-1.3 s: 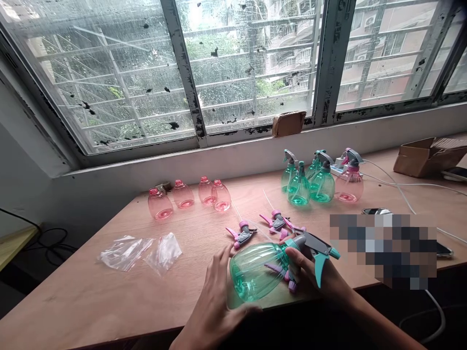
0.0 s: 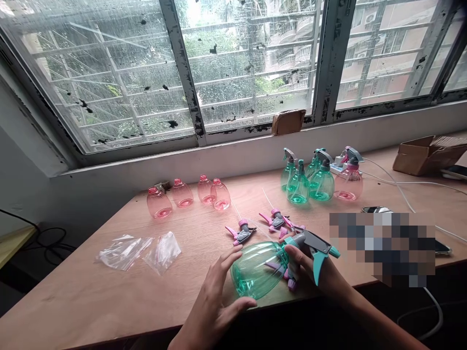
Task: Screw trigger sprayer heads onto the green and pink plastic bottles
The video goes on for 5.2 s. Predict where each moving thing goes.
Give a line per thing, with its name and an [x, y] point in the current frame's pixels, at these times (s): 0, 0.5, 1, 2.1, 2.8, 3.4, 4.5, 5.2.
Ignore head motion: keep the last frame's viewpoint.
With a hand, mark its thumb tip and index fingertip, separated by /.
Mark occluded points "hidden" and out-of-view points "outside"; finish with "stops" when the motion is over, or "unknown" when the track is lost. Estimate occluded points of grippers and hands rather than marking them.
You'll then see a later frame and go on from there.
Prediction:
left hand: [252, 300]/[242, 255] [258, 309]/[236, 244] [244, 287]/[241, 252] [257, 310]/[239, 248] [247, 282]/[239, 248] [256, 304]/[240, 248] [247, 288]/[236, 249] [249, 297]/[239, 251]

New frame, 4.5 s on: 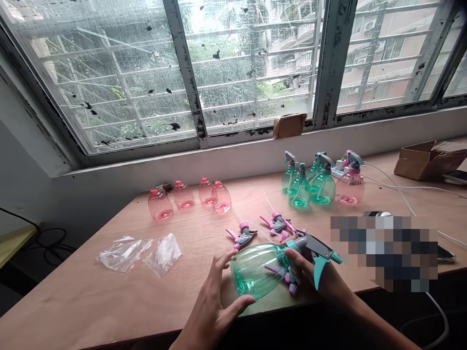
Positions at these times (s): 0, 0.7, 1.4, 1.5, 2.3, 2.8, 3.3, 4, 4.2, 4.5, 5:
green spray bottle with grey and teal trigger head: [267, 266] [269, 266] [270, 267] [271, 269] [267, 268] [269, 273] [267, 272] [269, 271] [268, 272] [269, 278] [268, 274]
left hand: [248, 292]/[237, 252] [250, 301]/[240, 254] [252, 303]/[240, 250] [251, 300]/[239, 251] [246, 291]/[241, 252] [251, 309]/[247, 257] [258, 319]/[246, 257] [256, 312]/[245, 260] [246, 298]/[240, 253] [265, 346]/[248, 260] [259, 327]/[244, 258]
right hand: [284, 247]/[298, 272] [287, 245]/[299, 271] [288, 245]/[302, 274] [289, 245]/[301, 272] [285, 249]/[299, 273] [287, 250]/[294, 270] [287, 249]/[299, 273] [287, 249]/[295, 272] [288, 248]/[294, 269] [285, 251]/[297, 272] [286, 249]/[291, 266]

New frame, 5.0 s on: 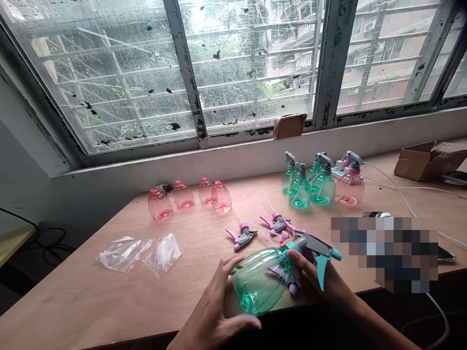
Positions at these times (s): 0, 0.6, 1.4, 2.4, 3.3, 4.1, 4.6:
left hand: [260, 327]/[245, 259] [249, 304]/[246, 262] [259, 325]/[246, 256] [261, 334]/[246, 256] [240, 285]/[244, 254] [254, 309]/[247, 262] [251, 308]/[243, 252]

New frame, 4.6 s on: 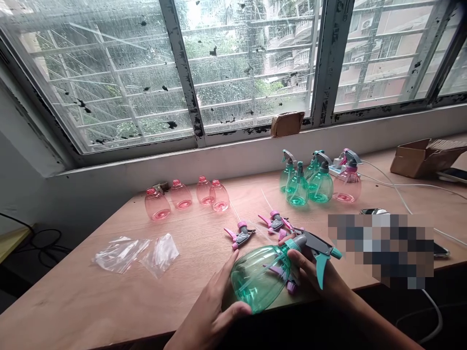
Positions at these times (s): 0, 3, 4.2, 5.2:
left hand: [249, 307]/[241, 251] [240, 288]/[244, 253] [249, 302]/[235, 253] [228, 295]/[241, 253]

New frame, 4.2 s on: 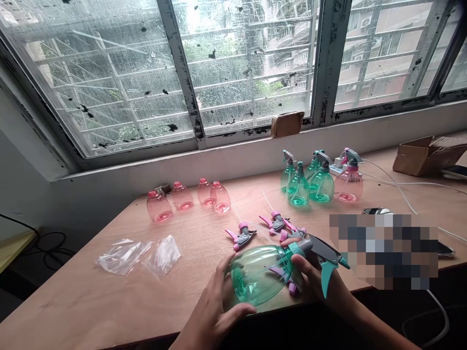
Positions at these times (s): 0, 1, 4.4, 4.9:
green spray bottle with grey and teal trigger head: [269, 271] [268, 279] [305, 290] [305, 291]
left hand: [250, 304]/[236, 254] [229, 297]/[242, 255] [259, 297]/[292, 272] [278, 345]/[274, 268]
right hand: [294, 255]/[281, 249] [291, 260]/[287, 270] [348, 271]/[318, 252] [342, 274]/[313, 256]

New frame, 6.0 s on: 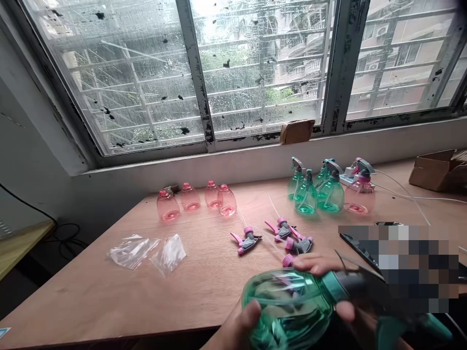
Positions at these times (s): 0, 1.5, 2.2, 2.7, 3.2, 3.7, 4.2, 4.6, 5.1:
green spray bottle with grey and teal trigger head: [303, 305] [313, 310] [312, 313] [307, 306] [296, 300] [333, 219] [327, 201] stops
left hand: [258, 301]/[280, 269] [256, 275]/[303, 287] [259, 322]/[297, 287] [272, 326]/[265, 278] [266, 320]/[277, 273] outside/[289, 291] outside/[298, 322] [265, 301]/[273, 285] [232, 201]/[225, 189]
right hand: [342, 310]/[312, 273] [366, 308]/[329, 274] [364, 330]/[313, 288] [346, 290]/[312, 274] [327, 285]/[307, 264] [344, 196]/[344, 200] [325, 186]/[337, 188] [335, 205]/[349, 189] [294, 228]/[277, 221]

